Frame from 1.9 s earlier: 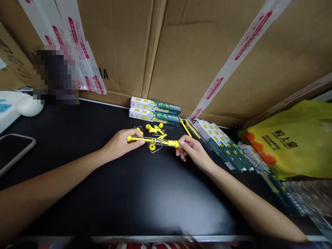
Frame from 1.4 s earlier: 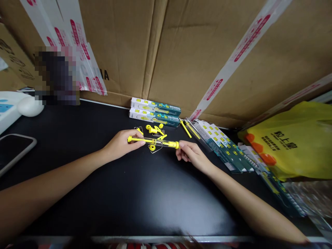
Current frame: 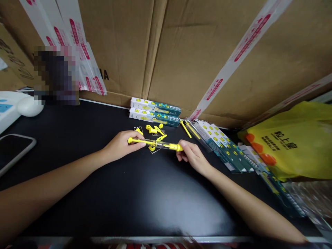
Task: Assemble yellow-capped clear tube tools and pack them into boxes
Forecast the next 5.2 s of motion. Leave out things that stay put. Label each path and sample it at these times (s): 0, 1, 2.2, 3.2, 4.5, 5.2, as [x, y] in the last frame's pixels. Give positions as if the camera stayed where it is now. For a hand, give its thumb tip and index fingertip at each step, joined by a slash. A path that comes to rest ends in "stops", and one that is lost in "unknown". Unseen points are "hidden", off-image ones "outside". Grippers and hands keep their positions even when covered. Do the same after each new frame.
right hand: [180, 142]/[181, 155] [172, 153]/[175, 147] [176, 149]/[177, 144] [179, 143]/[176, 142] [175, 152]/[177, 139] [175, 151]/[176, 153]

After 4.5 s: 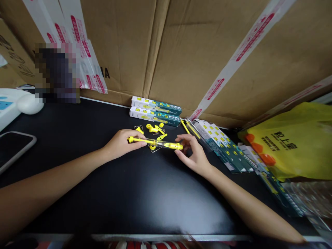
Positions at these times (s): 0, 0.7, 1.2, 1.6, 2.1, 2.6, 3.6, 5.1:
right hand: [175, 151]/[177, 139] [176, 151]/[176, 152] [177, 152]/[177, 151] [180, 150]/[181, 159] [181, 142]/[180, 157] [176, 151]/[179, 145] [176, 155]/[179, 149] [176, 152]/[179, 147]

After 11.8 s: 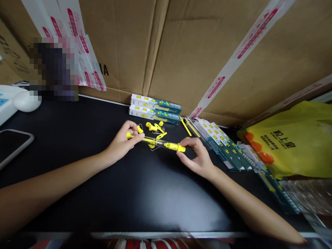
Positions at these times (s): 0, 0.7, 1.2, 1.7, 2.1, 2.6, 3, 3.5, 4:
right hand: [178, 153]/[182, 147] [174, 155]/[179, 149] [175, 153]/[180, 148] [176, 153]/[180, 147] [176, 154]/[178, 147] [175, 155]/[178, 150] [177, 155]/[178, 149] stops

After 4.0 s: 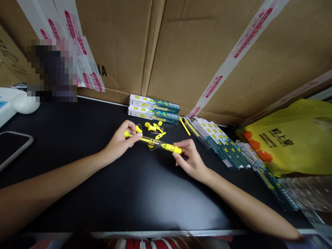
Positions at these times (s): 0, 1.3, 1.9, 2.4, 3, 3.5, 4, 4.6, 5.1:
right hand: [174, 155]/[175, 147] [173, 156]/[181, 148] [175, 150]/[178, 144] [176, 149]/[178, 141] [176, 151]/[178, 144] [176, 153]/[178, 146] [175, 155]/[178, 148] [177, 151]/[179, 143] [176, 156]/[176, 151]

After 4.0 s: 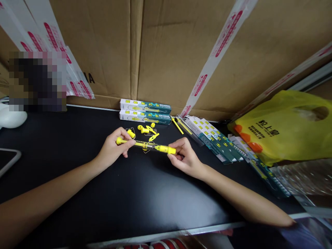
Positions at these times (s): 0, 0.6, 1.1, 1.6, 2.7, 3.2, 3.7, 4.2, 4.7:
clear tube tool with yellow cap and plunger: [146, 145] [146, 143] [146, 146] [151, 146] [152, 149] [158, 145] [158, 148] [158, 149] [158, 150]
left hand: [135, 141]/[128, 140] [135, 139]/[128, 140] [135, 139]/[128, 137] [140, 148]/[139, 148] [148, 156]/[153, 141] [163, 149]/[169, 134] [162, 155]/[166, 135] [162, 156]/[172, 138] [162, 155]/[172, 139]
right hand: [168, 156]/[171, 149] [170, 152]/[170, 144] [169, 157]/[168, 153] [174, 149]/[176, 140] [171, 145]/[168, 140] [175, 141]/[172, 136] [174, 148]/[170, 139] [173, 147]/[170, 140] [177, 143]/[172, 139]

